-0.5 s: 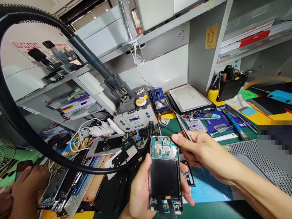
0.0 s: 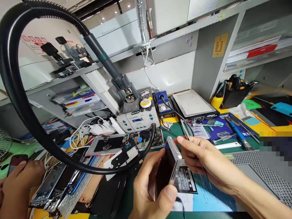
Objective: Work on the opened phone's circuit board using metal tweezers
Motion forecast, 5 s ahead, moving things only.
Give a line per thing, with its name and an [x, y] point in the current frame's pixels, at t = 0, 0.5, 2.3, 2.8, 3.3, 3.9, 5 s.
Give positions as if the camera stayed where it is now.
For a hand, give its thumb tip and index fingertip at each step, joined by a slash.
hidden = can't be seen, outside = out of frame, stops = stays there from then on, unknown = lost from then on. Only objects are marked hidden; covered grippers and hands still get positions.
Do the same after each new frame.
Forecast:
opened phone with exposed circuit board: [168, 169] [156, 172] hidden hidden [169, 183] stops
metal tweezers: [187, 135] [197, 147] [213, 156] [215, 149] [209, 142] [214, 142] [216, 145]
left hand: [170, 184]/[165, 152] [149, 165]/[165, 155] unknown
right hand: [175, 136]/[186, 152] [188, 126]/[183, 142] [190, 149]/[198, 161] [189, 142]/[198, 156] [188, 137]/[196, 151] [188, 138]/[197, 153] [182, 152]/[189, 158]

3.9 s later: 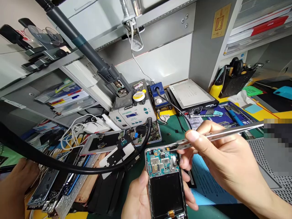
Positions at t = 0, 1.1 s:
right hand: [184, 132]/[195, 149] [177, 150]/[186, 155]

